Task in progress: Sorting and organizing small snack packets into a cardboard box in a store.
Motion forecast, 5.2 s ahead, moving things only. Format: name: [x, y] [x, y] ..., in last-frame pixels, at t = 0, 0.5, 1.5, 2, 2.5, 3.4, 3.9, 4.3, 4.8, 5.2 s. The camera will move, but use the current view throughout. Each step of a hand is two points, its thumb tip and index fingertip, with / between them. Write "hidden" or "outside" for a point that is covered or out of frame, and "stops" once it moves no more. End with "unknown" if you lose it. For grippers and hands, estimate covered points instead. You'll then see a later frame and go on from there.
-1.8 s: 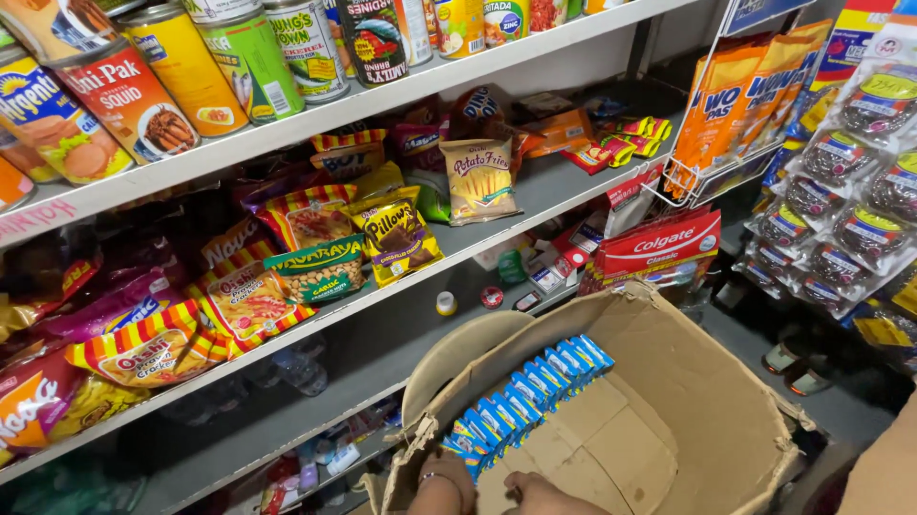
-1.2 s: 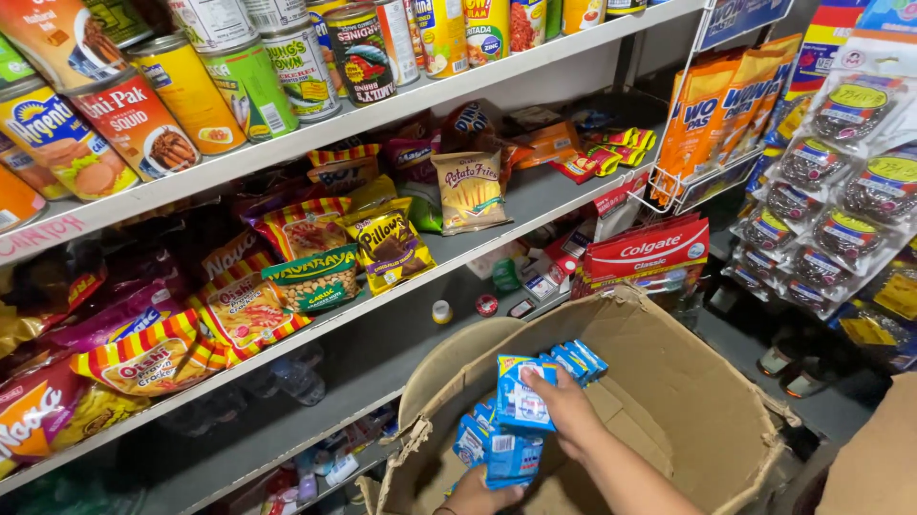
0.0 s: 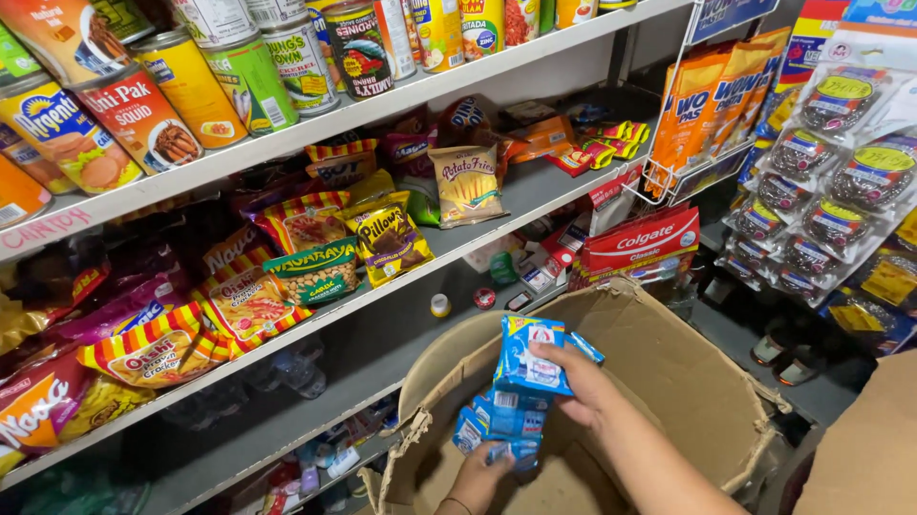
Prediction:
stack of blue milk sachets: [523, 386] [517, 412] outside outside outside outside outside outside outside outside
left hand: [503, 453]/[508, 438] [477, 398]/[516, 404] outside outside outside outside outside outside outside [828, 314]/[826, 292]
right hand: [533, 353]/[525, 344] [516, 401]/[523, 378] outside outside outside outside outside outside outside [894, 277]/[884, 265]

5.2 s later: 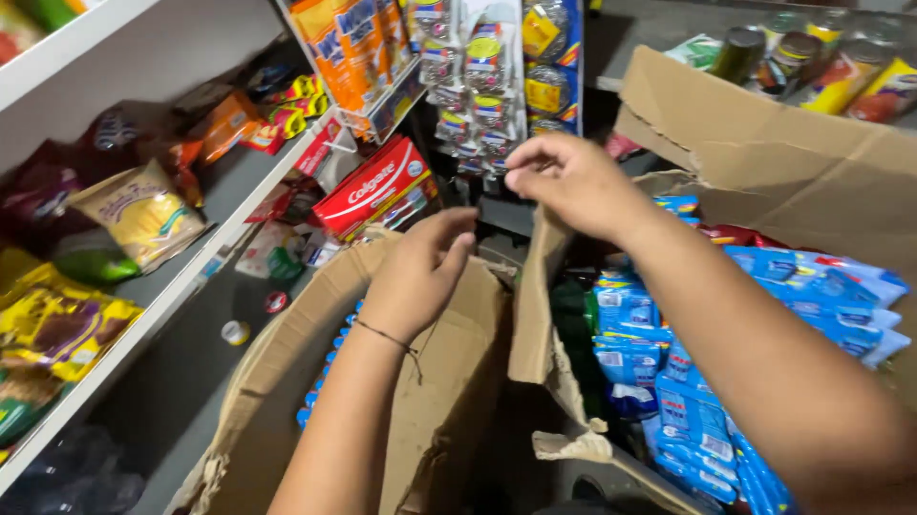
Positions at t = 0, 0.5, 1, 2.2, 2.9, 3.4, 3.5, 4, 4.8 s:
stack of blue milk sachets: hidden [315, 414] [328, 419] [329, 423] [343, 397] [331, 393] [328, 392] [343, 365] [672, 229]
left hand: [471, 244]/[472, 220] [328, 435]/[335, 427] [336, 445]/[337, 430] [336, 455]/[335, 438] [353, 445]/[345, 431] [305, 409]/[318, 396] [285, 407]/[305, 390] [326, 368]/[308, 344] [660, 234]/[627, 163]
right hand: [513, 184]/[510, 171] [364, 389]/[361, 369] [378, 483]/[381, 463] [366, 470]/[366, 436] [312, 368]/[312, 366] [307, 367]/[304, 370] [313, 369]/[311, 370] [336, 356]/[348, 307] [666, 253]/[733, 169]

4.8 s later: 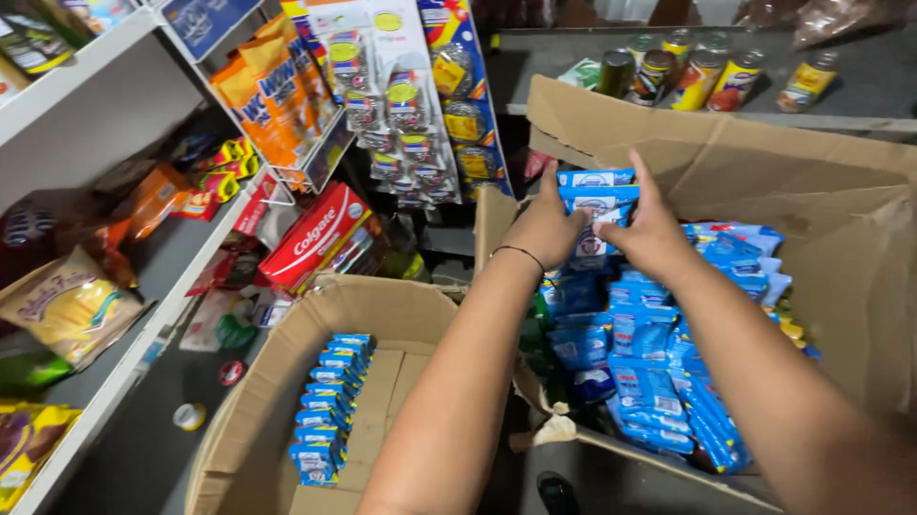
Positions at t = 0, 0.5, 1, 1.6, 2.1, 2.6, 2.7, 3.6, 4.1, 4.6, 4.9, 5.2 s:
stack of blue milk sachets: [596, 212] [600, 245] [597, 238] [603, 222] [579, 283] stops
stack of blue milk sachets: [318, 451] [318, 451] [318, 451] [318, 451] [314, 451] [311, 451] [313, 454] [318, 452] [301, 432] [294, 285] [556, 179] [667, 194]
left hand: [587, 217]/[547, 162] [586, 249]/[560, 221] [596, 267]/[559, 218] [601, 216]/[573, 179] [322, 392]/[324, 383] [318, 485]/[319, 470] [319, 484]/[320, 465] [343, 498]/[328, 475] [243, 454]/[277, 427] [325, 309]/[250, 264] [558, 230]/[470, 130] [651, 239]/[604, 142]
right hand: [595, 232]/[631, 153] [603, 258]/[621, 208] [602, 260]/[620, 218] [585, 148]/[596, 116] [303, 382]/[309, 379] [366, 497]/[370, 488] [370, 499]/[375, 489] [309, 437]/[306, 422] [302, 411]/[299, 401] [329, 294]/[338, 215] [571, 191]/[588, 112] [665, 217]/[704, 148]

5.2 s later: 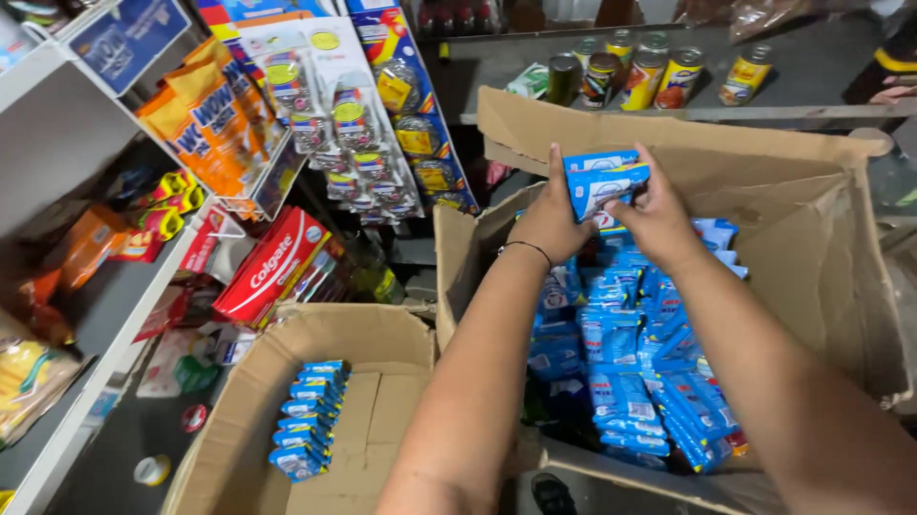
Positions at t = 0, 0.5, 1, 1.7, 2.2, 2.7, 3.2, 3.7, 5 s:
stack of blue milk sachets: [605, 186] [594, 221] [582, 225] [502, 216] stops
stack of blue milk sachets: [301, 446] [301, 446] [301, 446] [301, 446] [301, 446] [284, 433] [228, 443] [250, 456] [222, 446]
left hand: [595, 228]/[545, 142] [586, 250]/[557, 202] [585, 251]/[548, 202] [330, 274]/[303, 220] [245, 464]/[251, 444] [290, 463]/[294, 456] [230, 494]/[193, 462] [236, 477]/[253, 463] [188, 498]/[230, 458]
right hand: [607, 206]/[635, 141] [594, 234]/[615, 190] [592, 241]/[617, 199] [320, 221]/[311, 207] [293, 440]/[285, 437] [326, 458]/[312, 443] [244, 448]/[240, 435] [231, 439]/[221, 430] [189, 439]/[194, 436]

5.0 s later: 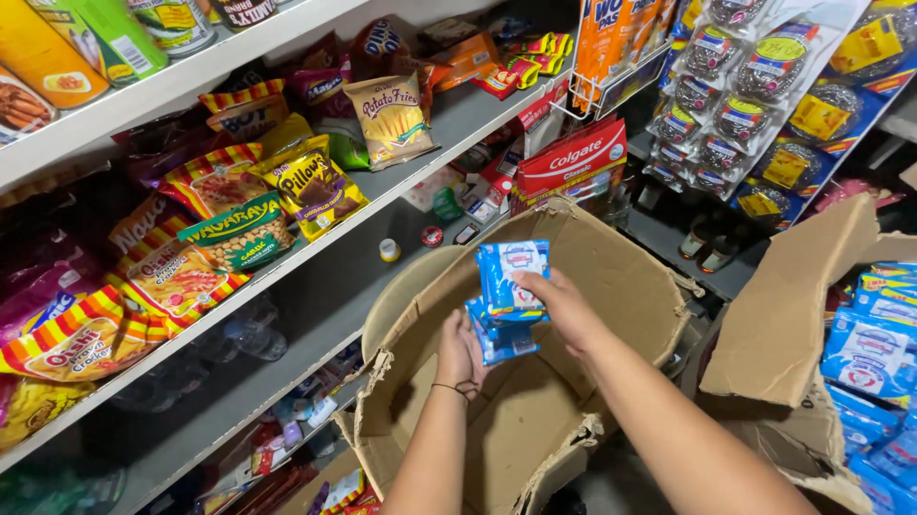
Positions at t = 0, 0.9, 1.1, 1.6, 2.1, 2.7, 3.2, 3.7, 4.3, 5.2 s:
stack of blue milk sachets: [510, 293] outside outside outside outside [916, 285] stops
stack of blue milk sachets: [522, 275] [522, 275] [522, 275] [522, 275] [522, 275] [509, 270] [500, 266] [496, 267] [485, 275] [507, 316]
left hand: [462, 310]/[493, 305] outside outside [906, 356]/[895, 276] outside/[908, 225] [542, 232]/[548, 230] [483, 291]/[491, 272] [485, 290]/[493, 288] [481, 330]/[475, 314] [483, 290]/[492, 277]
right hand: [522, 274]/[512, 273] outside outside [916, 343]/outside outside [527, 205]/[526, 212] [502, 310]/[500, 304] [495, 298]/[498, 278] [492, 251]/[494, 246] [508, 307]/[544, 277]

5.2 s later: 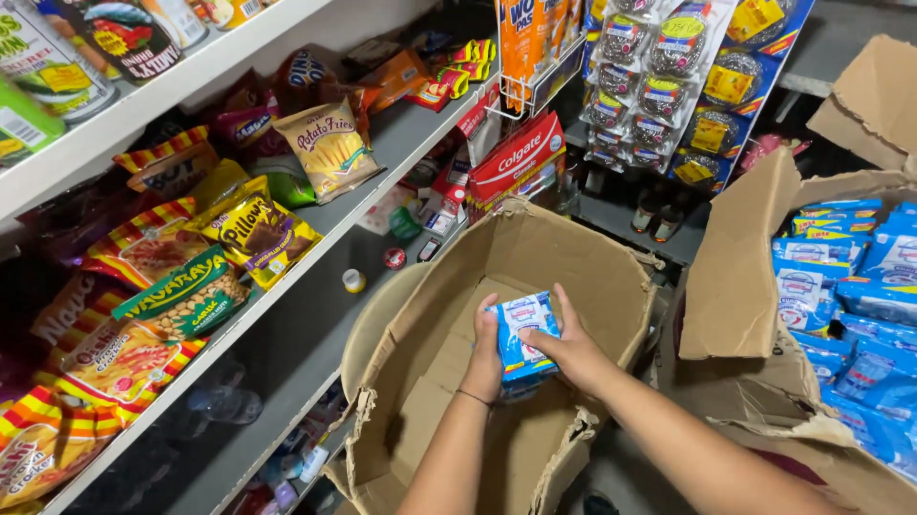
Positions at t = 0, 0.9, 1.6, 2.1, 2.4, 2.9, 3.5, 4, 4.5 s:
stack of blue milk sachets: [524, 338] [518, 331] [516, 305] [764, 224] outside [916, 253] [884, 252] hidden hidden
worn open cardboard box: [494, 365] [494, 365] [494, 365] [494, 365] [494, 365] [494, 365] [494, 365] [494, 365] [440, 374]
left hand: [496, 316]/[498, 298] [469, 320]/[509, 309] [473, 287]/[510, 279] [789, 230]/[740, 148] outside [898, 291]/[909, 182] [901, 244]/[867, 177] [458, 301]/[445, 266] [286, 488]/[230, 468]
right hand: [528, 330]/[554, 289] [517, 332]/[522, 282] [524, 300]/[545, 249] [814, 237]/[856, 147] outside outside [907, 239]/outside [521, 206]/[524, 179] [499, 250]/[509, 233]

